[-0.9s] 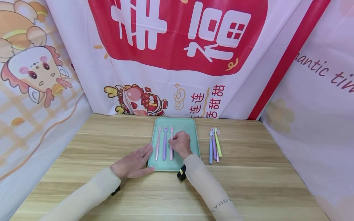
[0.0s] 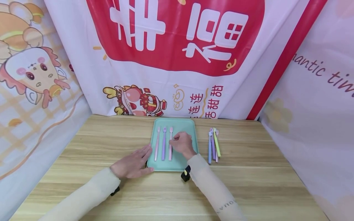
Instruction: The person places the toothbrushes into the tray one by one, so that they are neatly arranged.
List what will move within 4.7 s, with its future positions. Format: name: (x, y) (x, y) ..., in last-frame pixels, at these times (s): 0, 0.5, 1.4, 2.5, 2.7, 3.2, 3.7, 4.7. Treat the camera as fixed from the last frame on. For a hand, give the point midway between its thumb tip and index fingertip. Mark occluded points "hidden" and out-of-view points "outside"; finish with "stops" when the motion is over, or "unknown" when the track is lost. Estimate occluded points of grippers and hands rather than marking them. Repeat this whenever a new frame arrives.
right hand: (169, 140) (176, 137) (208, 136) (215, 141) (214, 142) (213, 142) (213, 142) (213, 139)

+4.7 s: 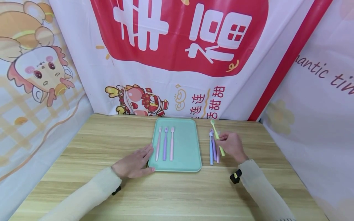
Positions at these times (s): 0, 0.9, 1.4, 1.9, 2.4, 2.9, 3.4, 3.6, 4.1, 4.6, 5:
yellow-green toothbrush: (218, 139) (211, 138) (203, 139) (195, 139) (188, 139) (183, 141) (180, 143) stops
right hand: (215, 139) (208, 139) (200, 140) (192, 140) (184, 138) (180, 141) (177, 142) (176, 143) (175, 144) stops

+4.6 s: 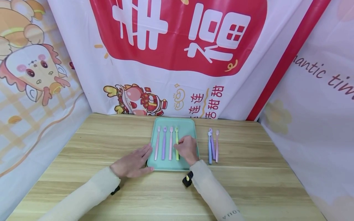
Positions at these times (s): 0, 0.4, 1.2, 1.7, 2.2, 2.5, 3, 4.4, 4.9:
right hand: (173, 145) (173, 145) (174, 144) (176, 143) (189, 143) (200, 143) (212, 142) (214, 145) (213, 145)

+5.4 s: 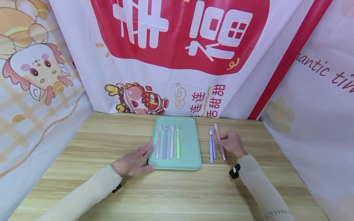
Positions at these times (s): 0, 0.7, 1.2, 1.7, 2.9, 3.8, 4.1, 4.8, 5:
pink toothbrush: (220, 142) (219, 141) (216, 139) (210, 138) (190, 137) (185, 139) (185, 140) stops
right hand: (216, 141) (214, 139) (211, 138) (206, 137) (186, 136) (182, 137) (182, 138) stops

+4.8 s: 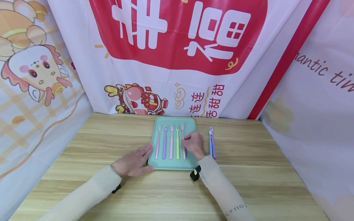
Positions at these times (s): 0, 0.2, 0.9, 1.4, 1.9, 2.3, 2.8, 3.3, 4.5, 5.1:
right hand: (180, 140) (180, 140) (180, 141) (179, 141) (183, 138) (187, 135) (200, 133) (213, 137) (210, 144) (211, 145)

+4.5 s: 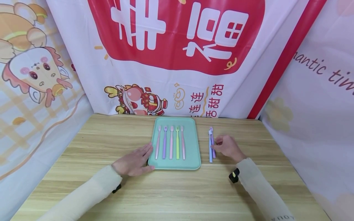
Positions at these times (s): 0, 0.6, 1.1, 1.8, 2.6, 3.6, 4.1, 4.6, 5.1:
purple toothbrush: (213, 143) (214, 143) (216, 142) (218, 138) (216, 136) (210, 138) (206, 139) (199, 138) (194, 138)
right hand: (210, 144) (211, 145) (212, 144) (215, 140) (212, 139) (206, 140) (202, 140) (196, 140) (191, 139)

